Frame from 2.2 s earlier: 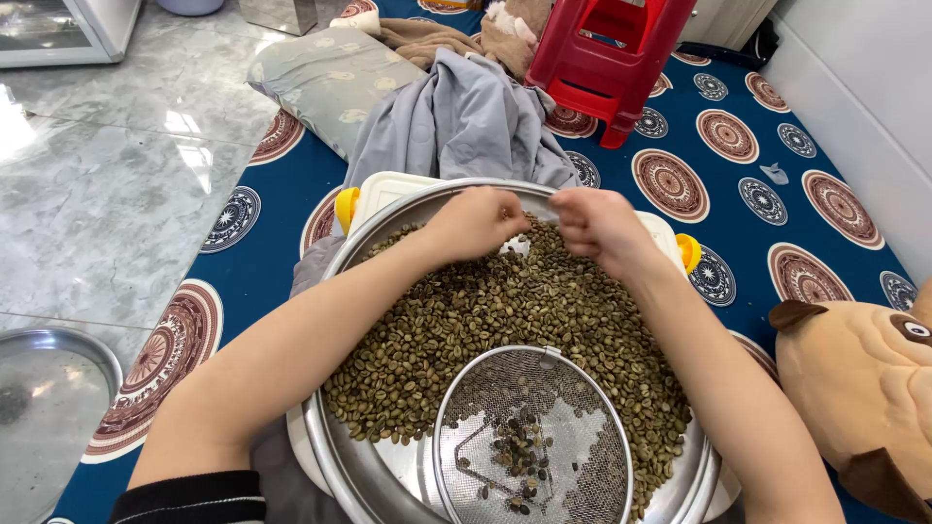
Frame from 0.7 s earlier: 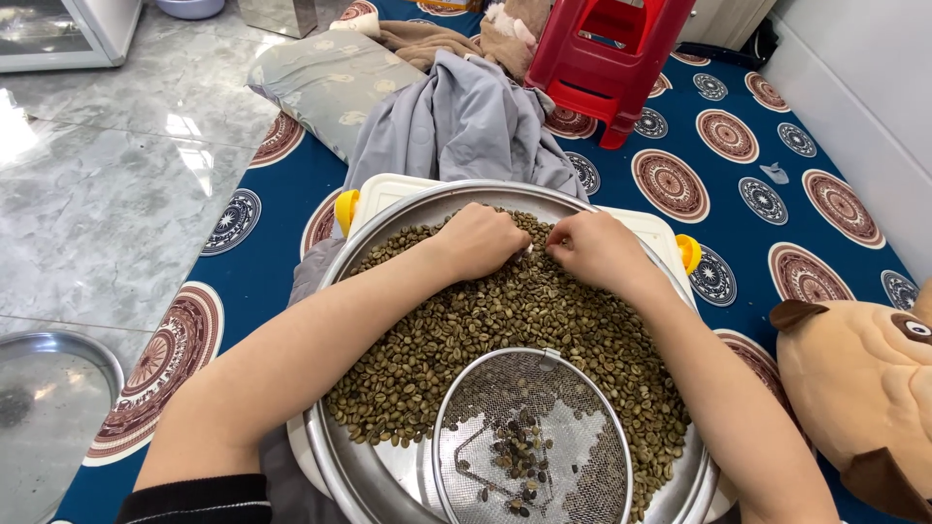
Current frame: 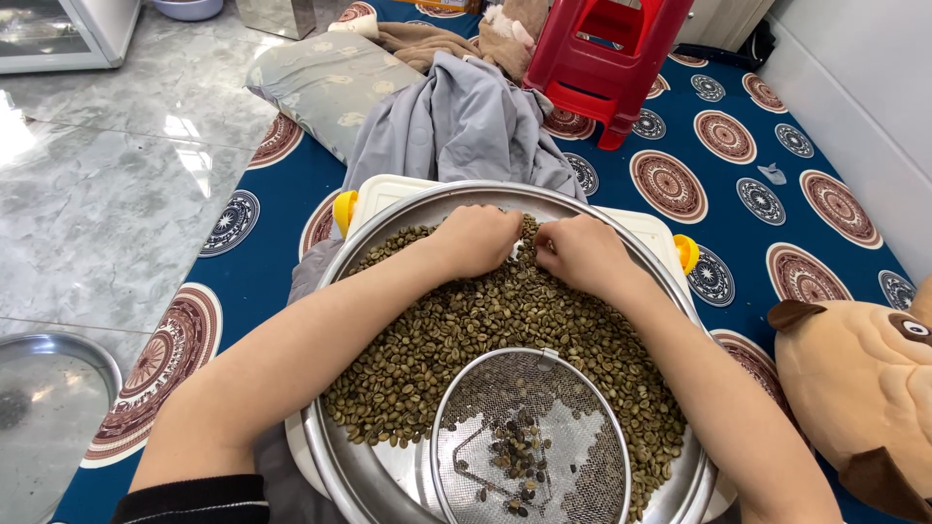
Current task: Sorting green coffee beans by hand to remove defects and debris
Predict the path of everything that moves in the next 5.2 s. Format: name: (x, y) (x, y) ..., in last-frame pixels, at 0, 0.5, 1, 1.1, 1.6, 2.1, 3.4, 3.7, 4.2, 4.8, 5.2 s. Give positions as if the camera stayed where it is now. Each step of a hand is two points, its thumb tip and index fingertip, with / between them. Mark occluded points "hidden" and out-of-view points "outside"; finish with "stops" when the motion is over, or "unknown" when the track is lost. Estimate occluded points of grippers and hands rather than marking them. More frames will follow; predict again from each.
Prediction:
left hand: (508, 235)/(501, 230) (501, 201)/(507, 210) (526, 243)/(525, 242) (527, 242)/(521, 241) (527, 240)/(524, 244) (523, 234)/(518, 235) (542, 173)/(531, 194) (558, 194)/(539, 216) (551, 443)/(530, 447) (535, 449)/(575, 474) (556, 239)/(566, 244)
right hand: (542, 253)/(543, 250) (554, 252)/(550, 251) (570, 212)/(562, 218) (575, 199)/(583, 206) (575, 213)/(565, 208) (547, 231)/(543, 241) (555, 310)/(547, 342) (569, 431)/(518, 440) (593, 270)/(605, 261) (535, 261)/(537, 245) (551, 210)/(550, 203)

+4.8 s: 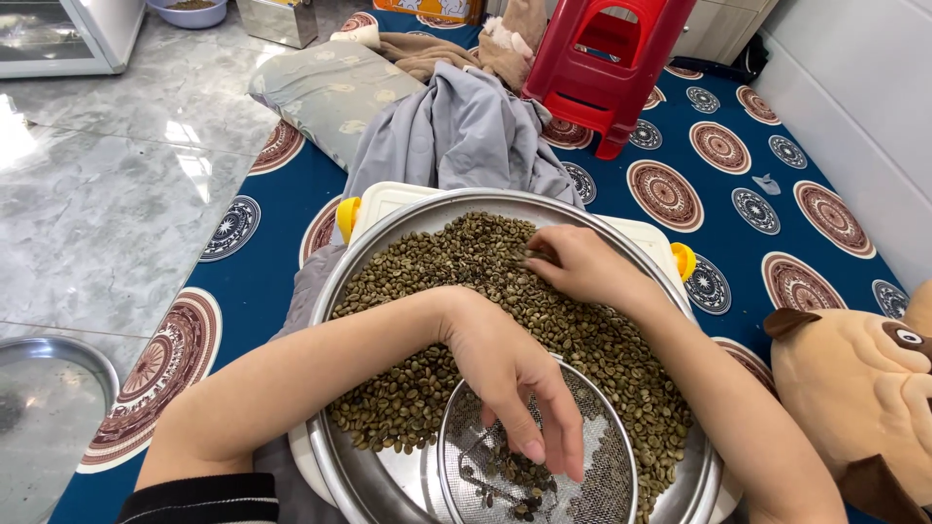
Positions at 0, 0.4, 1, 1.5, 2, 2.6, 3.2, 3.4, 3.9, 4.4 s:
left hand: (534, 451)/(574, 476) (554, 245)/(564, 251) (507, 223)/(512, 228) (508, 223)/(509, 224) (528, 265)/(525, 257) (509, 246)/(510, 246) (508, 256)/(509, 256) (508, 261)/(509, 260) (509, 263)/(509, 264) (518, 257)/(518, 260)
right hand: (534, 267)/(536, 252) (549, 218)/(548, 211) (529, 255)/(530, 244) (533, 248)/(528, 241) (572, 197)/(561, 196) (562, 252)/(562, 247) (538, 262)/(538, 267) (536, 268)/(541, 268) (550, 262)/(547, 260) (545, 264)/(553, 262)

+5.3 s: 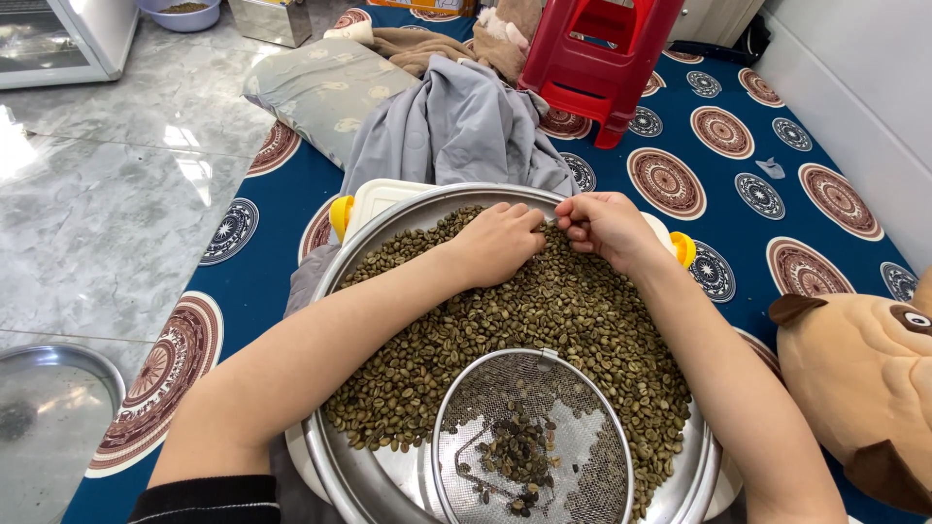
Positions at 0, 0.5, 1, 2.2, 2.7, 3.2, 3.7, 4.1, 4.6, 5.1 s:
single green coffee bean: hidden hidden hidden hidden hidden (557, 203) (541, 220) hidden hidden hidden
left hand: (534, 246)/(532, 240) (528, 250)/(526, 247) (531, 213)/(530, 215) (482, 197)/(500, 187) (500, 206)/(502, 208) (515, 215)/(518, 215) (523, 230)/(523, 229) (524, 232)/(516, 229) (508, 223)/(505, 224) (523, 232)/(522, 233)
right hand: (571, 212)/(559, 211) (564, 219)/(548, 222) (549, 236)/(540, 227) (537, 245)/(534, 240) (537, 240)/(536, 235) (563, 201)/(553, 200) (548, 226)/(542, 219) (552, 229)/(545, 223) (539, 237)/(534, 233) (551, 215)/(548, 215)

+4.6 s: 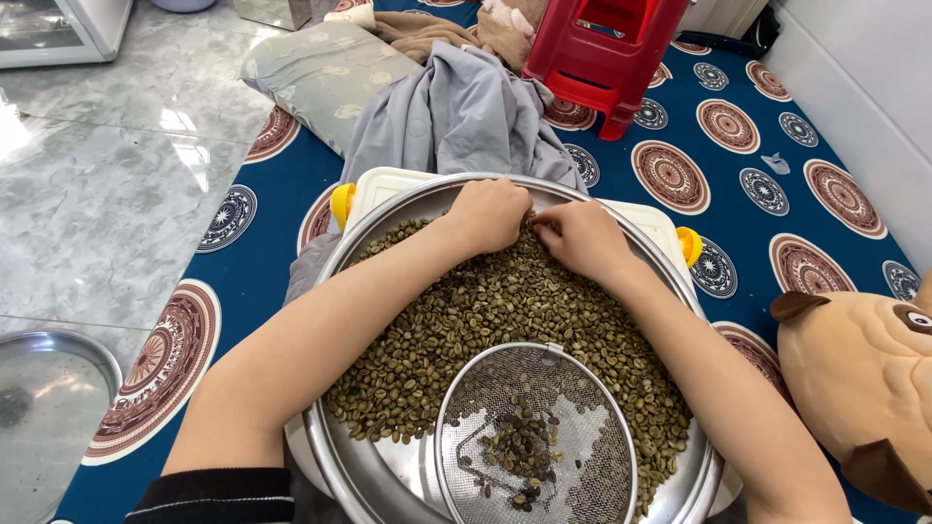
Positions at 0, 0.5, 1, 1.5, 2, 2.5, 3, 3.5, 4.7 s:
left hand: (512, 214)/(508, 215) (527, 224)/(525, 225) (525, 225)/(518, 225) (520, 176)/(517, 180) (506, 177)/(508, 182) (502, 177)/(507, 183) (509, 193)/(513, 197) (505, 216)/(502, 213) (509, 224)/(508, 221)
right hand: (543, 229)/(537, 225) (556, 206)/(553, 207) (565, 201)/(552, 201) (541, 235)/(532, 230) (562, 192)/(552, 193) (529, 208)/(526, 206) (532, 216)/(533, 211) (558, 186)/(553, 184) (543, 230)/(534, 222)

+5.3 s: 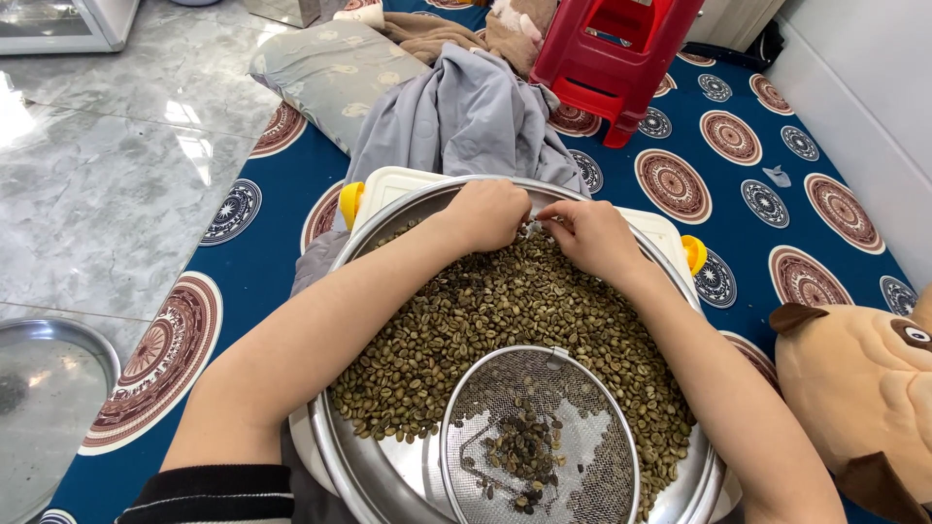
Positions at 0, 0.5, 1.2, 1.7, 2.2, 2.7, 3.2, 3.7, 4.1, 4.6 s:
left hand: (511, 217)/(511, 220) (509, 215)/(509, 219) (512, 220)/(512, 216) (520, 220)/(514, 220) (525, 223)/(519, 224) (522, 200)/(520, 211) (507, 177)/(503, 177) (515, 219)/(522, 225) (520, 230)/(518, 234) (535, 211)/(526, 212)
right hand: (550, 225)/(541, 218) (548, 226)/(538, 217) (537, 233)/(530, 223) (537, 233)/(534, 229) (533, 234)/(537, 230) (556, 206)/(552, 212) (542, 236)/(539, 230) (543, 222)/(548, 220) (576, 194)/(568, 200) (566, 205)/(554, 204)

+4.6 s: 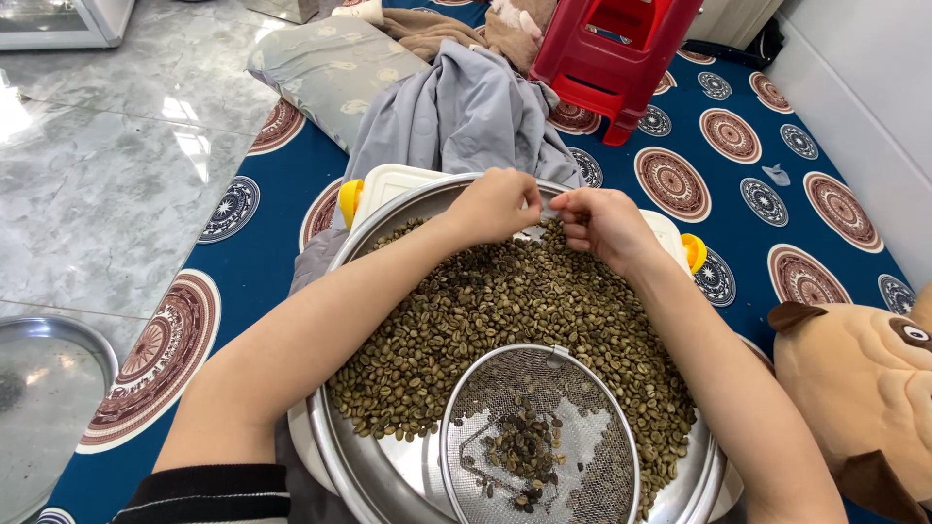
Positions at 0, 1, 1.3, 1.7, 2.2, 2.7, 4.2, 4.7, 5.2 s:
left hand: (537, 210)/(529, 211) (524, 215)/(523, 214) (512, 223)/(512, 223) (509, 231)/(511, 225) (523, 208)/(518, 212) (505, 164)/(507, 167) (521, 186)/(519, 203) (533, 174)/(524, 203) (495, 193)/(487, 196)
right hand: (568, 204)/(556, 203) (578, 197)/(562, 197) (546, 238)/(540, 230) (544, 242)/(537, 234) (535, 225)/(534, 223) (573, 197)/(558, 191) (535, 209)/(533, 202) (532, 196)/(531, 189) (529, 235)/(528, 230)

